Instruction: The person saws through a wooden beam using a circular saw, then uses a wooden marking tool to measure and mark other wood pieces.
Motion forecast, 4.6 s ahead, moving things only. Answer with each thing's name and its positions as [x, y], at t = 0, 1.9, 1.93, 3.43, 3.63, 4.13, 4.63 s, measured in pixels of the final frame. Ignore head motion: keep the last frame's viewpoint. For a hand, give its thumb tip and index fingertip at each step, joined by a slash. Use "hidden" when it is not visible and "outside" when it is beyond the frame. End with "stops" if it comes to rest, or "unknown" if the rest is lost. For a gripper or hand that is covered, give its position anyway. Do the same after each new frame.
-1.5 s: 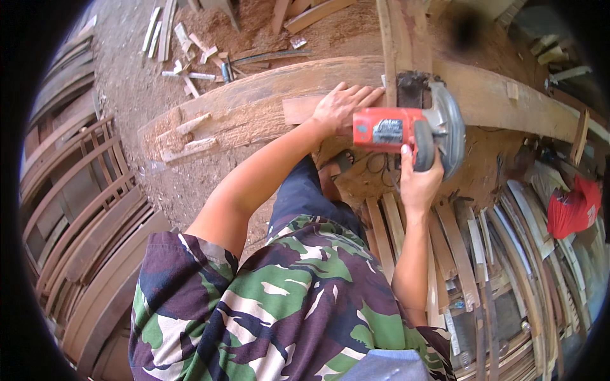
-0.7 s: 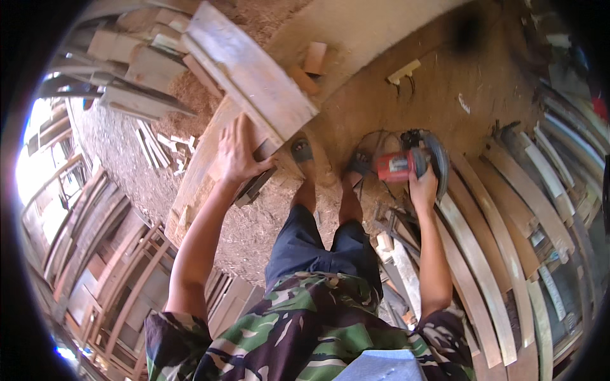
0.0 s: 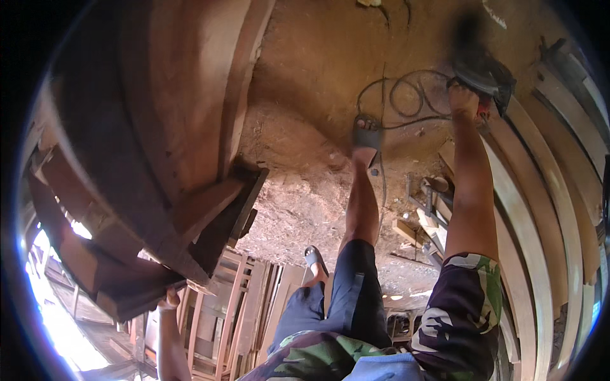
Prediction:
red circular saw: [481, 84] [454, 95] stops
wide wooden saw guide board: [91, 257] [87, 164] [88, 179] [410, 239] [406, 246] hidden hidden
left hand: [183, 266]/[128, 252] [183, 260]/[121, 217] [173, 254]/[115, 220] [195, 155]/[193, 115] [186, 127]/[190, 85] outside unknown
right hand: [454, 90]/[455, 92] [165, 250]/[185, 227] [166, 266]/[185, 246] [418, 255]/[424, 251] [420, 265]/[421, 260] [398, 224]/[399, 220] [476, 157]/[476, 148]

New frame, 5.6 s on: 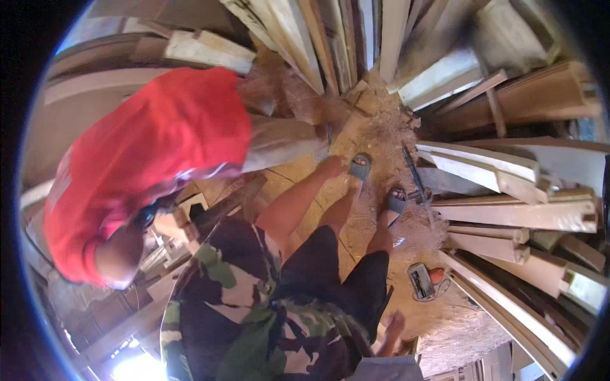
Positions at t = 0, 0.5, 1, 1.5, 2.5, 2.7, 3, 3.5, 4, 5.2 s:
cross-shaped wooden marking gauge: [355, 107] [354, 118] [357, 130] [343, 200] outside outside outside outside [341, 377] outside
left hand: [338, 173]/[334, 165] [352, 116]/[342, 111] [350, 135]/[349, 131] [335, 192]/[346, 170] [266, 361]/[262, 353] [287, 375]/[290, 370] outside outside outside outside
right hand: [399, 312]/[399, 310] [371, 326]/[370, 326] [389, 297]/[391, 293] [417, 272]/[428, 251] [243, 363]/[228, 363] [279, 375]/outside [318, 370]/[312, 368] [343, 380]/[340, 373] [339, 348]/[334, 346] outside

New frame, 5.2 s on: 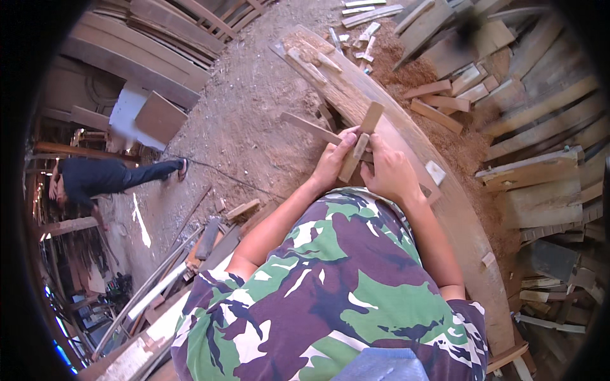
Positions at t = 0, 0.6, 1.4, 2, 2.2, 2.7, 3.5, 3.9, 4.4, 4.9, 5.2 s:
short reddish wooden beam: [417, 173] [417, 173] [417, 173] [417, 173] [417, 173] [417, 173] [417, 173] [417, 173] [417, 173] [417, 173] [403, 162]
cross-shaped wooden marking gauge: [360, 142] [278, 95] [289, 43] [289, 28] [273, 26] [248, 30] [256, 50] [290, 60] [363, 139] [369, 193] [414, 237]
left hand: [351, 134]/[364, 131] [266, 90]/[284, 89] [275, 39]/[292, 41] [277, 21]/[295, 21] [263, 20]/[284, 20] [238, 25]/[264, 24] [237, 48]/[277, 50] [276, 68]/[310, 63] [366, 135]/[385, 131] [385, 204]/[399, 203] [398, 173]/[424, 166]
right hand: [364, 165]/[370, 142] [319, 118]/[318, 107] [292, 52]/[296, 46] [283, 39]/[295, 33] [259, 35]/[279, 32] [229, 34]/[256, 37] [242, 52]/[264, 56] [279, 68]/[302, 49] [353, 151]/[373, 142] [341, 201]/[366, 195] [402, 227]/[408, 237]

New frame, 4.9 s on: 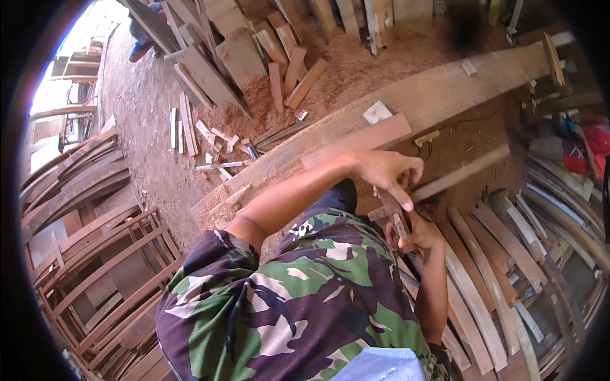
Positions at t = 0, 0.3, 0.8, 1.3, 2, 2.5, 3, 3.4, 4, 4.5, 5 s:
short reddish wooden beam: [357, 141] [361, 148] [309, 75] [320, 87] [312, 97] [299, 71] [384, 71] [421, 89] [425, 106] stops
short pale wooden beam: [306, 84] [306, 84] [306, 84] [306, 84] [307, 89] [294, 58] [385, 56] [420, 80] [418, 91] stops
cross-shaped wooden marking gauge: [394, 210] [441, 160] [457, 157] [457, 186] [441, 206] [418, 235] [383, 255] [356, 268] [318, 285] [334, 294] [364, 268]
left hand: [412, 205]/[410, 179] [372, 158]/[369, 126] [309, 93]/[297, 78] [321, 92]/[310, 80] [317, 96]/[304, 88] [302, 68]/[288, 57] [386, 77]/[388, 53] [420, 95]/[428, 68] [423, 112]/[438, 99] [413, 105]/[433, 105] [414, 106]/[430, 98]
right hand: [395, 242]/[391, 206] [430, 174]/[438, 163] [451, 158]/[456, 162] [446, 186]/[458, 198] [430, 204]/[441, 218] [405, 230]/[416, 240] [377, 256]/[386, 265] [375, 262]/[374, 264] [323, 278]/[320, 290] [333, 285]/[334, 299] [358, 261]/[367, 272]

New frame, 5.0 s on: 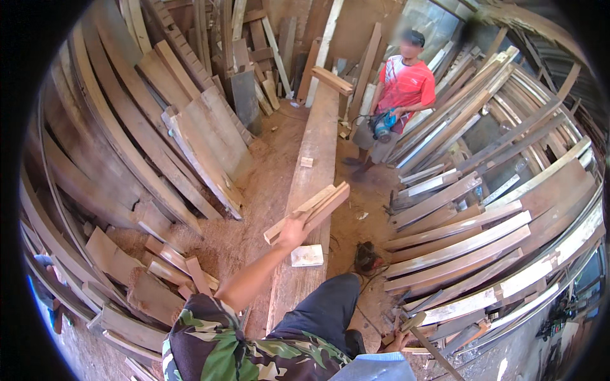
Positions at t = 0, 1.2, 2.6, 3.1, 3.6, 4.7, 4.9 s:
cross-shaped wooden marking gauge: [405, 330] [400, 319] [355, 291] [350, 297] [351, 285] stops
left hand: [306, 225]/[309, 209] [241, 267]/[243, 257] [354, 316]/[351, 263] [349, 323]/[353, 278] [352, 306]/[351, 266] [347, 300]/[344, 266] [350, 298]/[347, 263]
right hand: [397, 332]/[408, 328] [404, 313]/[399, 311] [336, 324]/[358, 287] [330, 323]/[352, 291] [336, 313]/[358, 290] [327, 311]/[352, 282] [329, 303]/[359, 277]

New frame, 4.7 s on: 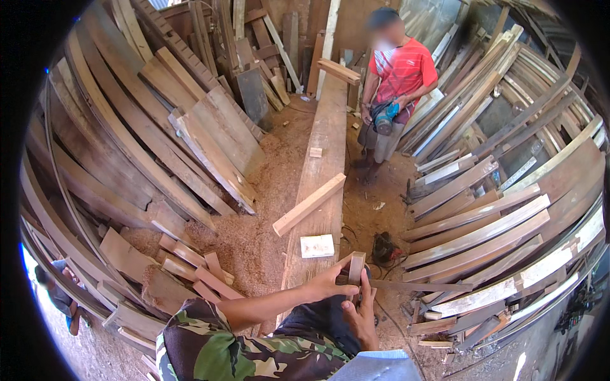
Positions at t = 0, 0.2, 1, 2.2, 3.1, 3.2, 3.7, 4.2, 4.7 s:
short pale wooden beam: [309, 205] [309, 205] [334, 205] [393, 251] [334, 226] [325, 217] [316, 242] [341, 208] [339, 206]
cross-shaped wooden marking gauge: [356, 275] [361, 273] [407, 303] [404, 257] [381, 260] [381, 265] [387, 273] [389, 254] [389, 257]
left hand: [358, 290]/[357, 255] [362, 289]/[360, 252] [320, 205]/[323, 199] [367, 259]/[374, 234] [341, 239]/[329, 217] [334, 235]/[323, 209] [322, 265]/[313, 237] [348, 232]/[336, 208] [344, 228]/[333, 205]
right hand: [337, 302]/[364, 271] [340, 294]/[372, 267] [407, 307]/[422, 292] [383, 271]/[417, 240] [379, 261]/[395, 247] [383, 267]/[399, 254] [389, 271]/[401, 262] [386, 255]/[399, 246] [384, 257]/[400, 248]

